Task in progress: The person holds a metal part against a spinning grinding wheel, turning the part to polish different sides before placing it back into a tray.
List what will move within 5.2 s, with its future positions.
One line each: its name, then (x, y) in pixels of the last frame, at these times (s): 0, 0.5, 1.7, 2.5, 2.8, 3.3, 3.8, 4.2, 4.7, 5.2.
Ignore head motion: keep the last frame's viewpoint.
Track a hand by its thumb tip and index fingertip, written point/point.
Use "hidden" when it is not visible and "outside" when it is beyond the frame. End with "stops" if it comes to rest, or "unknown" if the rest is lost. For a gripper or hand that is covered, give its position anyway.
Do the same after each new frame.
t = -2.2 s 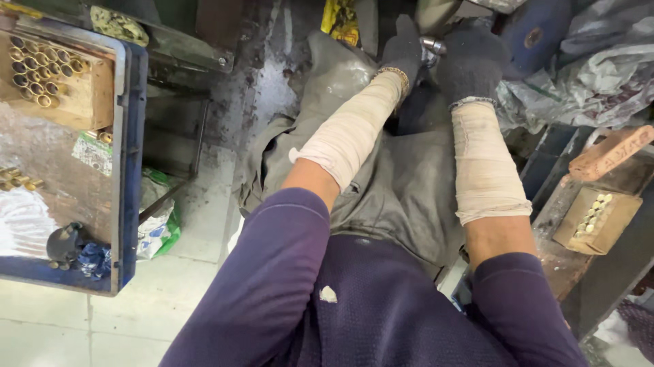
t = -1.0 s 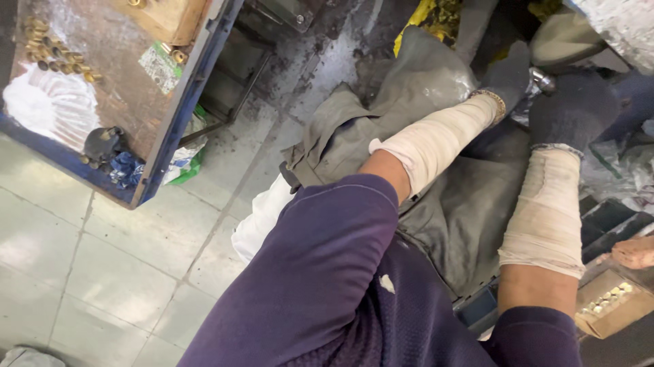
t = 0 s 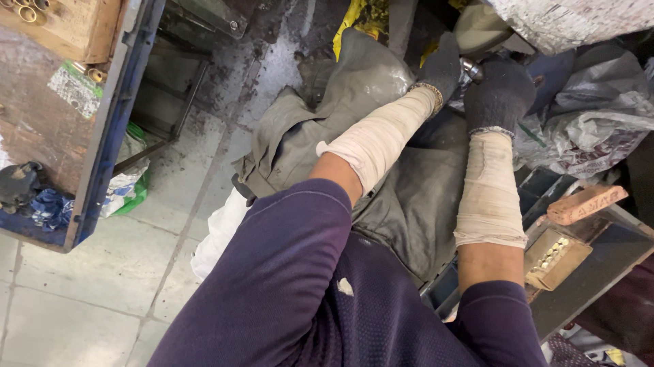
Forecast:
wooden holder with brass cap: (471, 69) (467, 65) (468, 67) (471, 66) (468, 66) (463, 66) (462, 65) (483, 92) (463, 198) (474, 167)
left hand: (453, 38)/(452, 44) (444, 32)/(448, 58) (446, 29)/(452, 53) (453, 34)/(450, 43) (446, 29)/(449, 54) (443, 30)/(442, 56) (449, 27)/(450, 57) (510, 53)/(482, 79) (495, 157)/(522, 152) (515, 121)/(494, 124)
right hand: (482, 78)/(483, 70) (479, 74)/(480, 68) (479, 74)/(480, 70) (483, 73)/(482, 66) (480, 73)/(480, 68) (476, 72)/(477, 66) (474, 70)/(475, 66) (464, 101)/(477, 98) (459, 226)/(434, 203) (470, 192)/(463, 166)

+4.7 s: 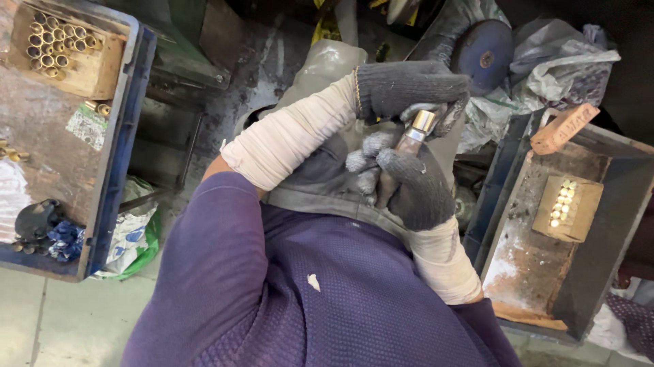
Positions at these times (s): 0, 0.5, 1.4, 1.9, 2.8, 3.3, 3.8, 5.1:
wooden holder with brass cap: (411, 145) (420, 121) (405, 81) (397, 85) (405, 85) (408, 87) (413, 87) (408, 89)
left hand: (440, 110)/(462, 100) (448, 75)/(437, 86) (386, 68)/(389, 82) (382, 82)/(381, 84) (385, 72)/(379, 70) (396, 69)/(387, 59) (400, 57)/(389, 43) (396, 65)/(381, 46)
right hand: (391, 153)/(372, 145) (404, 132)/(400, 116) (428, 82)/(430, 88) unknown

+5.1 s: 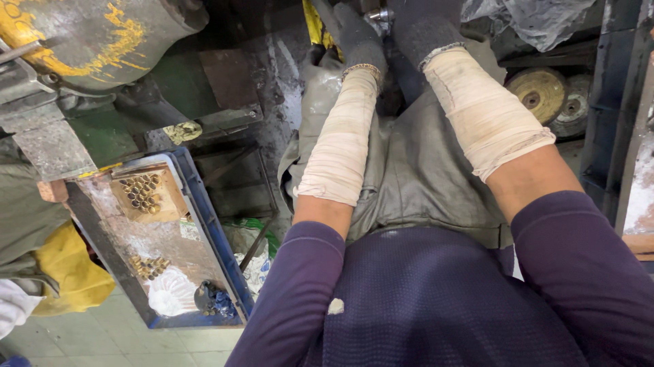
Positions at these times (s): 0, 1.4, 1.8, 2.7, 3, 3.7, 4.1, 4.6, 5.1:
wooden holder with brass cap: (381, 17) (377, 11) (370, 7) (351, 186) (352, 175) (380, 6) (384, 6) outside (323, 83)
left hand: (343, 11)/outside (336, 1)/outside outside (339, 92)/(358, 86) (352, 99)/(361, 86) outside/(359, 4) (371, 8)/(360, 5) outside (361, 93)/(330, 60)
right hand: (402, 12)/(406, 13) (403, 7)/(406, 5) (388, 19)/(389, 4) (325, 228)/(304, 211) (327, 205)/(312, 193) outside outside outside (330, 106)/(312, 99)

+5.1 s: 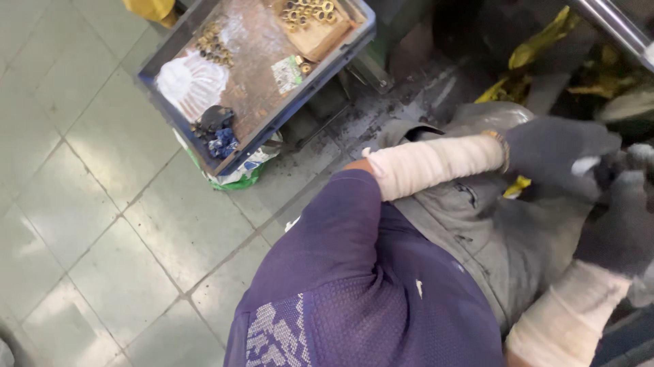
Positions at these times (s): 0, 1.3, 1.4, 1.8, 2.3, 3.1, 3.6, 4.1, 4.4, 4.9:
wooden holder with brass cap: (611, 165) hidden hidden (300, 59) (304, 65) (309, 74) (307, 75) (310, 76) (308, 75) (305, 73)
left hand: (595, 195)/(606, 159) (323, 55)/(308, 61) (324, 49)/(312, 57) (305, 74)/(289, 77) (299, 63)/(295, 61) (300, 77)/(292, 76) (292, 88)/(289, 83) (294, 92)/(293, 88) (297, 96)/(296, 89) (312, 87)/(302, 74)
right hand: (625, 183)/(624, 167) (548, 154)/(541, 138) (551, 153)/(544, 137) (559, 152)/(553, 140) (555, 148)/(549, 136) (556, 149)/(550, 137) (548, 152)/(546, 138) (548, 154)/(543, 142) (550, 154)/(546, 141) (563, 148)/(560, 135)

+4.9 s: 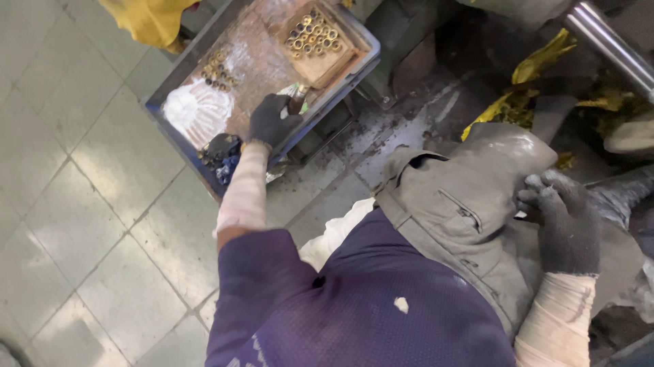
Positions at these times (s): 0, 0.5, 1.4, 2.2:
wooden holder with brass cap: (295, 103) (486, 131) (509, 192) (506, 186)
orange polishing compound bar: hidden outside (546, 187) (529, 169)
left hand: (302, 117)/(293, 104) (481, 160)/(494, 138) (495, 215)/(515, 191) (492, 211)/(501, 190)
right hand: (550, 191)/(547, 176) outside (553, 164)/(549, 169) (545, 147)/(531, 158)

